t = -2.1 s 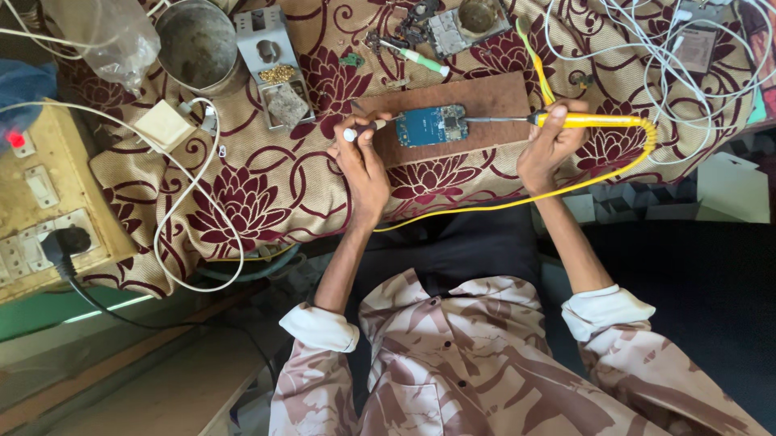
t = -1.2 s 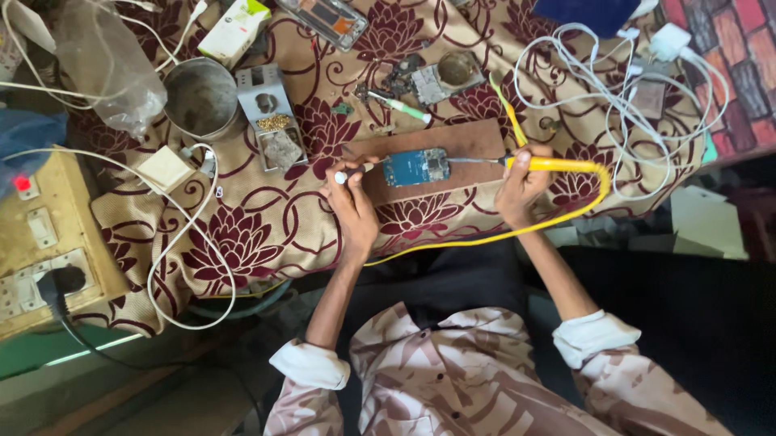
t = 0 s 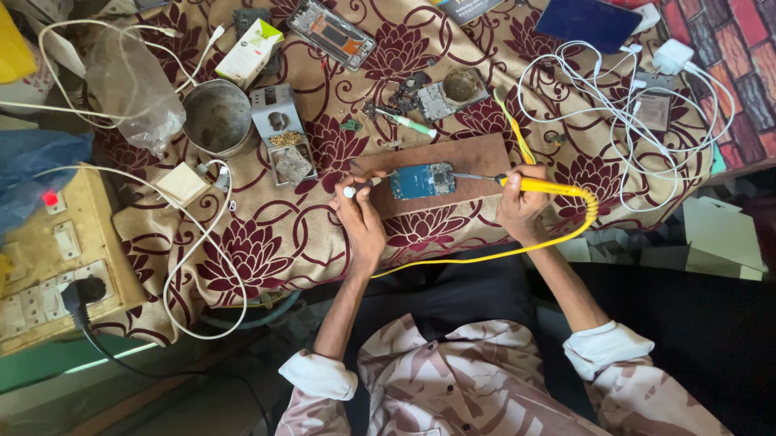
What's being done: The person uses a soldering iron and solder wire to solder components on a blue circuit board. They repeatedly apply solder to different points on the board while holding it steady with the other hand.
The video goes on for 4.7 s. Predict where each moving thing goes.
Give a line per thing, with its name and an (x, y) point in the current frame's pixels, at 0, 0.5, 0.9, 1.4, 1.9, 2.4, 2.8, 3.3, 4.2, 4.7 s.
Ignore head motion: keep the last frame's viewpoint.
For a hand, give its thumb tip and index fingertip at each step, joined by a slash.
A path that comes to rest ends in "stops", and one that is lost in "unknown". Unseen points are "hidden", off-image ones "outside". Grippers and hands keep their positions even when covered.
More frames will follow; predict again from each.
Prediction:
yellow soldering iron: (526, 183) (527, 180) (525, 162) (497, 133) (515, 152) (507, 179) (513, 201) (549, 161) (505, 97) (510, 87)
right hand: (512, 174)/(513, 173) (514, 169)/(514, 171) (508, 152)/(512, 163) (475, 132)/(487, 144) (491, 146)/(505, 159) (485, 167)/(502, 182) (497, 187)/(508, 199) (535, 150)/(537, 148) (490, 84)/(493, 92) (500, 76)/(504, 89)

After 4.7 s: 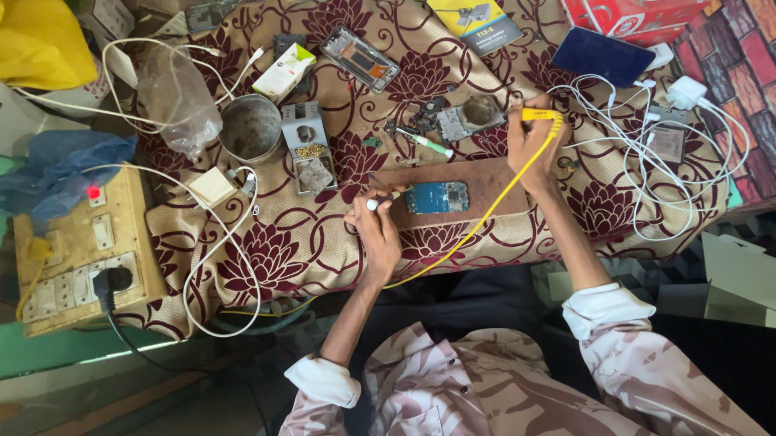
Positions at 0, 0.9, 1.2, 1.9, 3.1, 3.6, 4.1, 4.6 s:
yellow soldering iron: (526, 115) (545, 173) (546, 196) (545, 205) (540, 206) (540, 208) (543, 211) (519, 214)
right hand: (517, 105)/(520, 117) (566, 163)/(547, 171) (565, 183)/(548, 187) (562, 193)/(548, 200) (546, 192)/(541, 203) (545, 195)/(541, 203) (547, 195)/(545, 204) (504, 200)/(511, 202)

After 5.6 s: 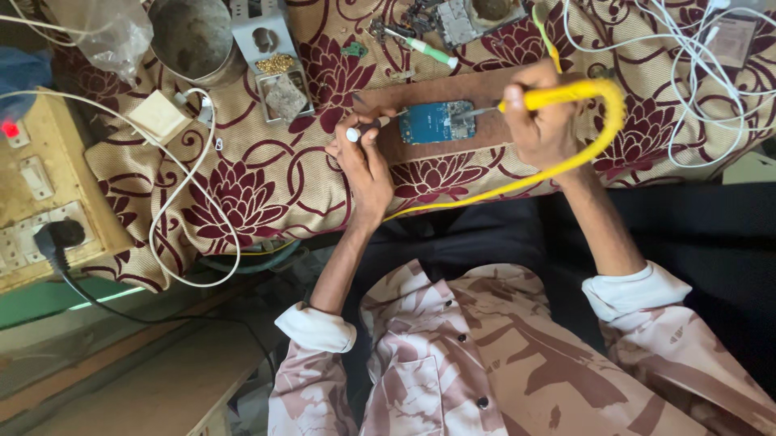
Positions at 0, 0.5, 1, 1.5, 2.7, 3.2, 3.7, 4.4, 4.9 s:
yellow soldering iron: (533, 99) (547, 110) (548, 106) (555, 105) (549, 102) (551, 99) (549, 99) (539, 91) (534, 120)
right hand: (508, 85)/(518, 89) (534, 95)/(532, 101) (536, 90)/(533, 97) (544, 90)/(537, 98) (535, 88)/(533, 97) (536, 84)/(534, 91) (536, 81)/(532, 90) (511, 77)/(515, 91) (511, 104)/(516, 111)

